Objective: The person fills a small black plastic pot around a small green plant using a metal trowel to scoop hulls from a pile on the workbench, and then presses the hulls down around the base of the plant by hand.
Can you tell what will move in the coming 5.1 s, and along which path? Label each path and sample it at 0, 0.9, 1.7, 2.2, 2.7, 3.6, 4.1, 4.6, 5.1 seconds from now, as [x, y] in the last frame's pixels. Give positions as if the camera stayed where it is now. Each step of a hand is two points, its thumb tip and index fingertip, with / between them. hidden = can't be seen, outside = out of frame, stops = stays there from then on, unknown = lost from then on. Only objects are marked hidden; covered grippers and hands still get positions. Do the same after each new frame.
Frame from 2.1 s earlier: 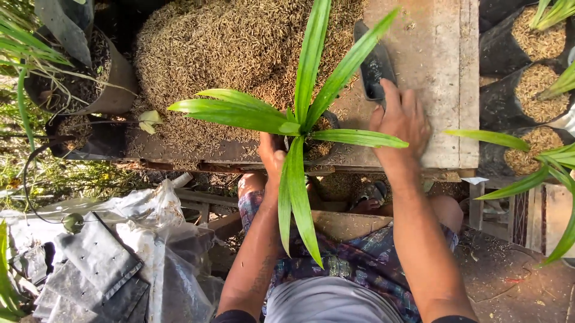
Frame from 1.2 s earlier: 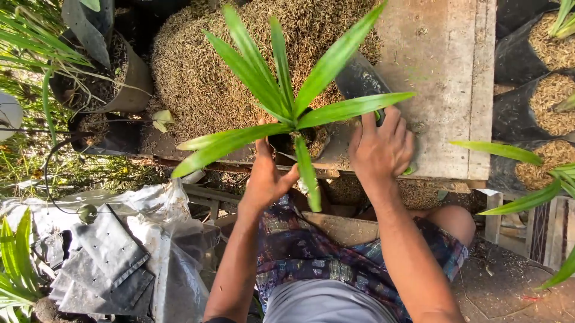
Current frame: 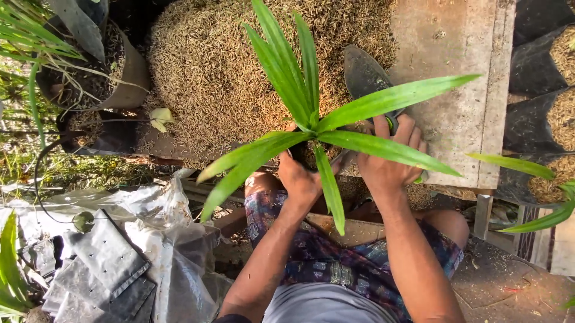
metal trowel with dark and green handle: [379, 100] [380, 102] [426, 85] [383, 106] [388, 111] [385, 159] [384, 146] [389, 149] [407, 104]
left hand: [339, 159]/[284, 136] [333, 170]/[289, 148] [337, 165]/[291, 139] [334, 167]/[286, 142] [335, 170]/[300, 141] [336, 166]/[299, 138] [334, 167]/[299, 143] [332, 171]/[299, 139] [332, 177]/[301, 137]
right hand: [366, 125]/[374, 112] [364, 123]/[376, 117] [423, 115]/[429, 105] [394, 132]/[391, 120] [413, 137]/[401, 112] [422, 168]/[394, 161] [408, 142]/[394, 157] [414, 150]/[415, 160] [428, 114]/[430, 116]

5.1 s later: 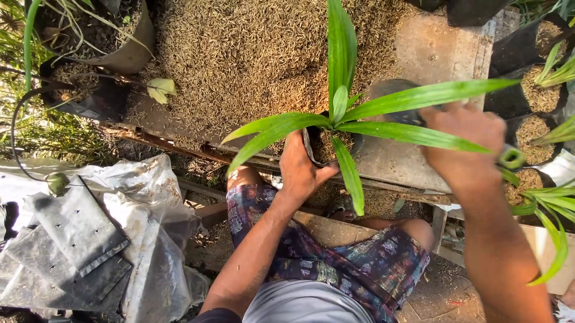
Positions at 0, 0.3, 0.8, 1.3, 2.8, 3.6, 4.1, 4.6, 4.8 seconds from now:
metal trowel with dark and green handle: [411, 108] [374, 102] [400, 114] [415, 160] [408, 147] [511, 92] [457, 143] [445, 146] [444, 146]
right hand: [429, 118]/[430, 121] [378, 129]/[387, 117] [425, 153]/[414, 125] [440, 182]/[425, 162] [443, 146]/[429, 168] [489, 117]/[495, 109] [407, 132]/[402, 130] [385, 136]/[389, 128] [389, 137]/[390, 133]

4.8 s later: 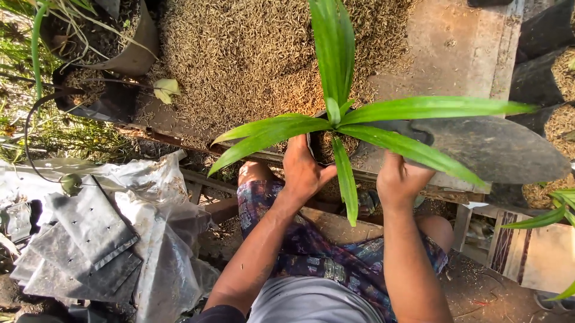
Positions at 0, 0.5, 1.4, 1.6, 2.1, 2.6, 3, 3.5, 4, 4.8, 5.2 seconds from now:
small black plastic pot with green plant: [333, 137] [333, 139] [333, 138] [334, 137] [335, 135] [330, 134] [323, 130] [347, 126] [347, 126] [335, 124] [336, 124]
metal trowel with dark and green handle: [454, 144] [452, 145] [463, 144] [460, 157] [511, 154] [435, 65] [431, 65] stops
left hand: [341, 170]/[303, 126] [337, 170]/[303, 128] [334, 171]/[310, 126] [338, 170]/[307, 122] [337, 166]/[315, 129] [339, 156]/[302, 120] [353, 158]/[285, 120] [362, 161]/[315, 105] [367, 157]/[321, 105] [354, 146]/[303, 106] [355, 149]/[304, 107]
right hand: [393, 134]/[395, 130] [391, 139]/[402, 124] [393, 129]/[406, 124] [401, 144]/[396, 165] [469, 148]/[474, 143] [405, 97]/[429, 79] [406, 99]/[433, 74] [407, 102]/[427, 77] stops

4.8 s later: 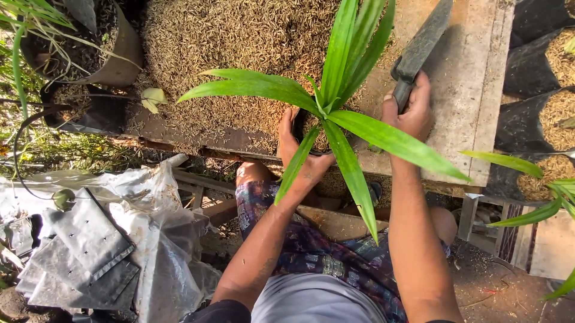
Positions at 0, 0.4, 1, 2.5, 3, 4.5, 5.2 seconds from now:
left hand: [341, 147]/[286, 109] [342, 149]/[288, 110] [329, 149]/[289, 110] [306, 150]/[280, 110] [329, 154]/[318, 131] [333, 149]/[313, 121] [315, 131]/[316, 125]
right hand: [392, 97]/[415, 70] [393, 98]/[413, 69] [392, 98]/[412, 70] [389, 97]/[409, 70] stops

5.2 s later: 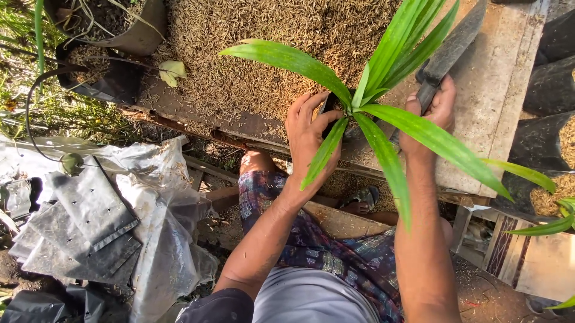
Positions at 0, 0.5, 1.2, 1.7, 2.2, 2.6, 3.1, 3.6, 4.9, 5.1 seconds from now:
metal trowel with dark and green handle: [440, 63] [440, 63] [441, 63] [441, 62] [440, 64] [440, 66] [443, 65] [442, 63] [437, 77] [438, 78]
left hand: [339, 123]/[342, 117] [330, 117]/[331, 114] [342, 126]/[338, 122] [334, 123]/[334, 119] [318, 118]/[324, 105] [330, 139]/[315, 115] [320, 119]/[312, 97] [329, 107]/[329, 102] [355, 139]/[312, 74] [362, 153]/[316, 80]
right hand: [413, 97]/[437, 72] [414, 97]/[438, 72] [415, 98]/[439, 72] [416, 97]/[440, 72] [415, 98]/[439, 73] [414, 97]/[438, 73] [416, 98]/[442, 72] [417, 97]/[441, 72] [417, 97]/[433, 90] [414, 98]/[435, 87]

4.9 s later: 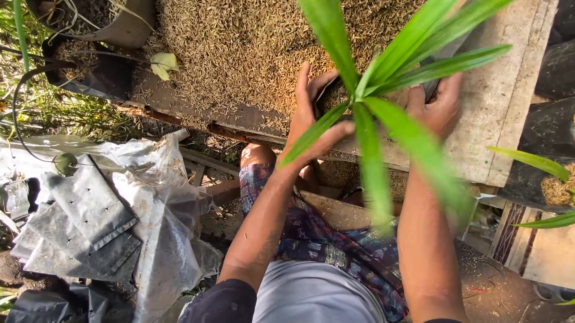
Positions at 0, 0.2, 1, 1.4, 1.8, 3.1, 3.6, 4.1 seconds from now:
metal trowel with dark and green handle: [440, 63] [441, 64] [442, 63] [441, 61] [440, 62] [443, 62] [513, 119] [474, 145]
left hand: [353, 133]/[307, 65] [362, 147]/[311, 71] [356, 139]/[309, 72] [347, 142]/[319, 76] [341, 130]/[312, 78] [359, 138]/[319, 74] [359, 139]/[311, 72] [358, 139]/[310, 78]
right hand: [419, 85]/[436, 77] [416, 86]/[438, 73] [416, 89]/[450, 61] [415, 89]/[450, 62] [415, 90]/[447, 62] [417, 87]/[453, 63] [478, 129]/[480, 118] [429, 134]/[426, 124]

